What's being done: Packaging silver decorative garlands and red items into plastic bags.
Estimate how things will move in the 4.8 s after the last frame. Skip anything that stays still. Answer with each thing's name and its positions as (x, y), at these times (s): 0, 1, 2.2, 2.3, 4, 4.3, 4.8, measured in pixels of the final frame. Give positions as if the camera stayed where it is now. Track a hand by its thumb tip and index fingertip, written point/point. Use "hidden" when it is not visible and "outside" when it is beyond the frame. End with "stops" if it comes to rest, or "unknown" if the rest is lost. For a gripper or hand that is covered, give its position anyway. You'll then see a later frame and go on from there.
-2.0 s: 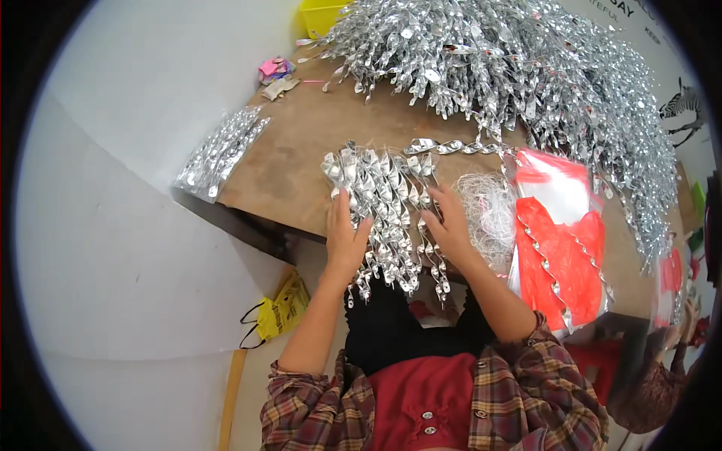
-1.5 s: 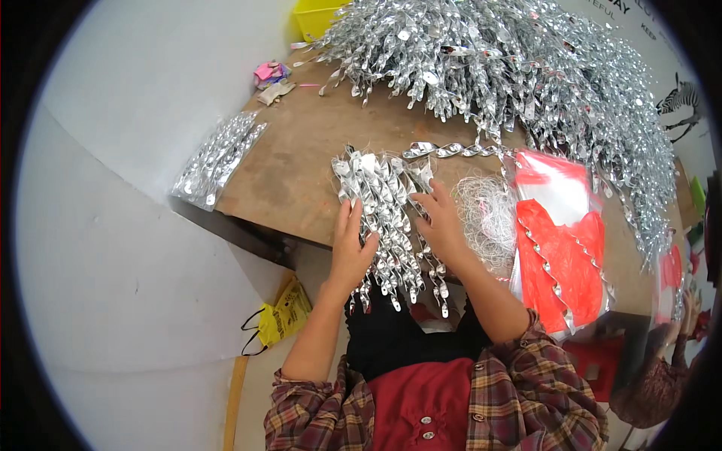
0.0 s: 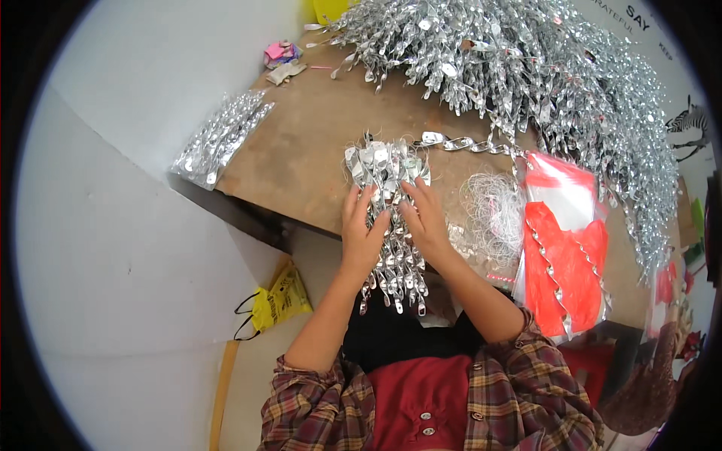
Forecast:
clear plastic bag with pink strip: (563, 196) (563, 196) (550, 200) (551, 201) (638, 190) (637, 185) (551, 240)
left hand: (386, 215)/(372, 189) (391, 218)/(374, 188) (431, 254)/(434, 225) (437, 256)/(441, 228) (551, 312)/(557, 305) (553, 354)/(564, 345) (493, 173)/(520, 212)
right hand: (404, 206)/(407, 185) (428, 158)/(430, 144) (553, 208)/(558, 204) (554, 207)/(558, 205) (688, 225)/(690, 216) (670, 221)/(673, 213) (590, 243)/(594, 244)

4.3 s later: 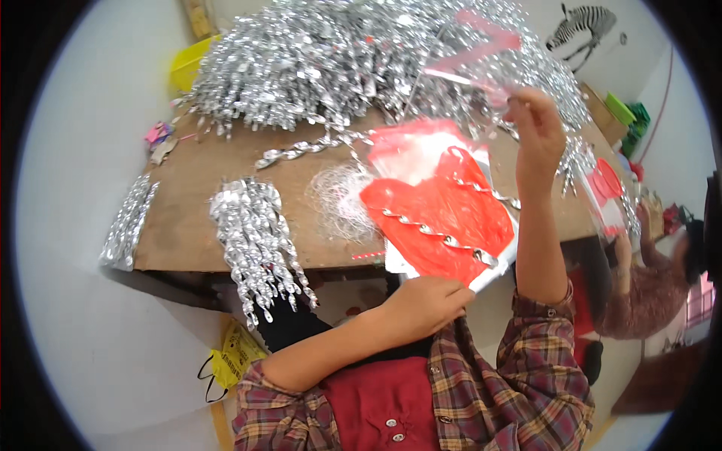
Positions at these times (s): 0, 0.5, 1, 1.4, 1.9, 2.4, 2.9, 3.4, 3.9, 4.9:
clear plastic bag with pink strip: (457, 96) (338, 198) (297, 227) (336, 176) (356, 130) (245, 204) (301, 198) (421, 352) (389, 383) (343, 334)
left hand: (456, 309)/(462, 294) (208, 176)/(277, 190) (259, 198)/(283, 172) (263, 173)/(271, 136) (290, 195)/(292, 151) (86, 220)/(96, 205) (134, 25)/(152, 9) (326, 275)/(329, 270) (293, 362)/(294, 358) (255, 345)/(255, 340)
right hand: (516, 102)/(514, 94) (370, 178)/(357, 176) (310, 222)/(284, 225) (343, 211)/(333, 210) (342, 170)/(322, 166) (435, 146)/(439, 125) outside (386, 214)/(395, 223) (346, 319)/(345, 313) (330, 330)/(322, 329)

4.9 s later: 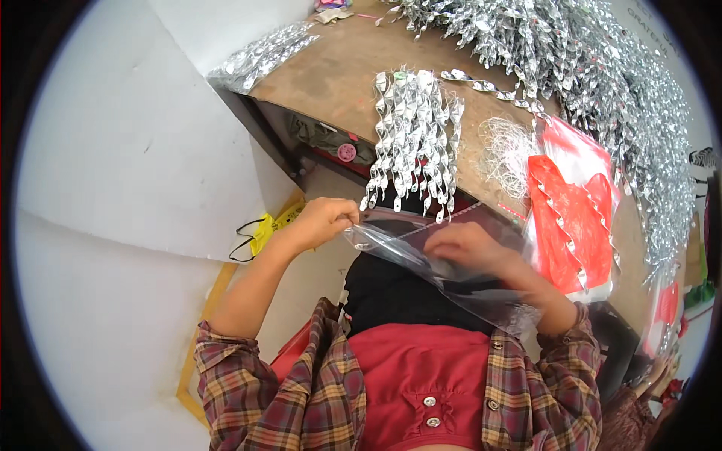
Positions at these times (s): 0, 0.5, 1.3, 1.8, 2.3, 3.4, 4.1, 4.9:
clear plastic bag with pink strip: (451, 265) (420, 268) (398, 277) (395, 274) (370, 276) (403, 214) (390, 204) (387, 187)
left hand: (350, 226)/(353, 221) (347, 222)/(352, 221) (365, 194)/(370, 192) (362, 184)/(367, 182) (367, 158)/(369, 155) (380, 136)/(382, 135) stops
right hand: (437, 255)/(430, 249) (445, 246)/(436, 241) (457, 201)/(451, 201) (454, 195)/(448, 194) (450, 174)/(444, 173) (480, 96)/(480, 95) (457, 87)/(456, 88) (446, 66)/(444, 70)

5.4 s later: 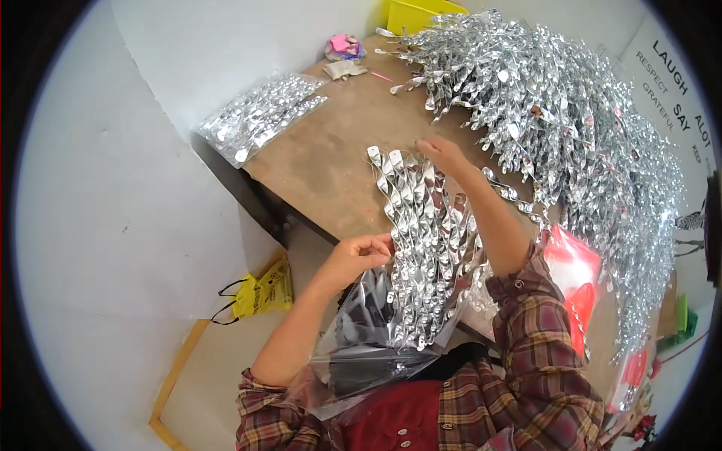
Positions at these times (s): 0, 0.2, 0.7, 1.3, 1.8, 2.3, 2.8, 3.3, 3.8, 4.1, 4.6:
bundle of silver spiral garlands: (425, 242) (422, 248) (419, 259) (406, 274) (413, 272) (409, 274) (405, 277) (406, 277) (397, 280) (396, 282) (398, 286)
clear plastic bag with pink strip: (389, 316) (384, 316) (384, 316) (383, 316) (390, 311) (379, 319) (380, 320) (383, 325) (378, 323) (375, 325) (372, 333)
left hand: (384, 260)/(385, 257) (383, 259)/(385, 256) (388, 257)/(387, 257) (381, 257)/(381, 254) (380, 259)/(380, 255) (380, 259)/(380, 256) (379, 257)/(378, 255) (376, 254)/(375, 251) (374, 255)/(373, 251) (372, 252)/(374, 239) (351, 264)/(352, 261)
right hand: (421, 144)/(426, 148) (419, 158)/(421, 162) (380, 171)/(379, 163) (414, 187)/(418, 195) (460, 189)/(461, 194) (424, 193)/(421, 188) (414, 184)/(410, 184) (488, 219)/(480, 214) (452, 212)/(445, 210) (484, 263)/(476, 266) (446, 318)/(432, 314)

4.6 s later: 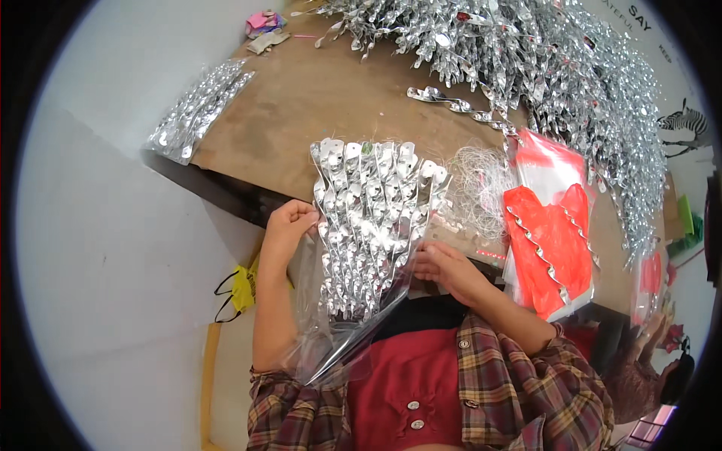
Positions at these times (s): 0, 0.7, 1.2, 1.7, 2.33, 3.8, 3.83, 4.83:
bundle of silver spiral garlands: (370, 225) (358, 232) (366, 181) (407, 63) (433, 85) (419, 92) (424, 94) (380, 172)
clear plastic bag with pink strip: (355, 282) (334, 301) (353, 295) (420, 72) (446, 66) (429, 64) (432, 66) (402, 209)
left hand: (315, 216)/(316, 213) (312, 218)/(315, 217) (268, 185)/(274, 184) (286, 12)/(290, 23) (336, 1)/(339, 2) outside outside (367, 246)/(358, 244)
right hand: (428, 248)/(415, 247) (422, 216)/(419, 221) (489, 178)/(482, 179) (531, 24)/(523, 28) (540, 36)/(531, 35) (535, 6)/outside (543, 7)/outside (439, 285)/(433, 285)

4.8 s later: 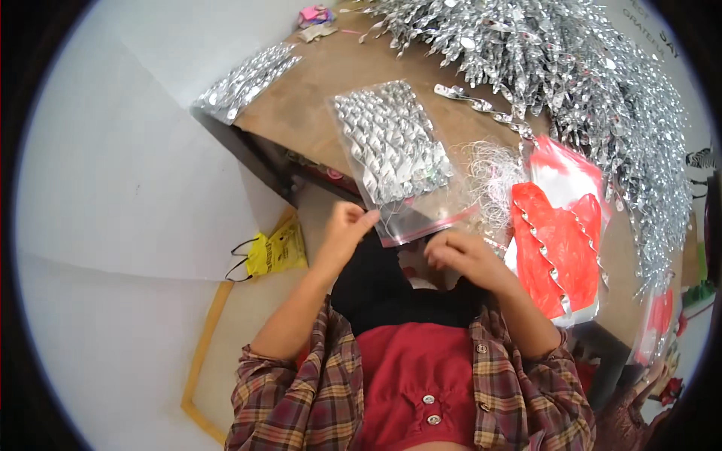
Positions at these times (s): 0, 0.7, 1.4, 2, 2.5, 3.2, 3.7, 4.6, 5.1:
bundle of silver spiral garlands: (390, 141) (397, 140) (397, 140) (397, 140) (397, 140) (404, 138) (404, 64) (450, 84) (551, 173)
clear plastic bag with pink strip: (397, 161) (386, 159) (407, 170) (422, 163) (419, 137) (412, 149) (419, 62) (472, 63) (566, 149)
left hand: (373, 212)/(366, 211) (382, 242)/(396, 250) (332, 335)/(346, 309) (343, 417)/(376, 415) (429, 202)/(452, 193) (377, 199)/(388, 194) outside outside (503, 34)/(514, 38)
right hand: (433, 256)/(427, 257) (403, 239)/(392, 226) (464, 235)/(458, 227) (453, 242)/(447, 233) (404, 273)/(394, 274) (443, 226)/(447, 214) (500, 65)/(506, 60) (572, 59)/(565, 48) (655, 118)/(645, 109)

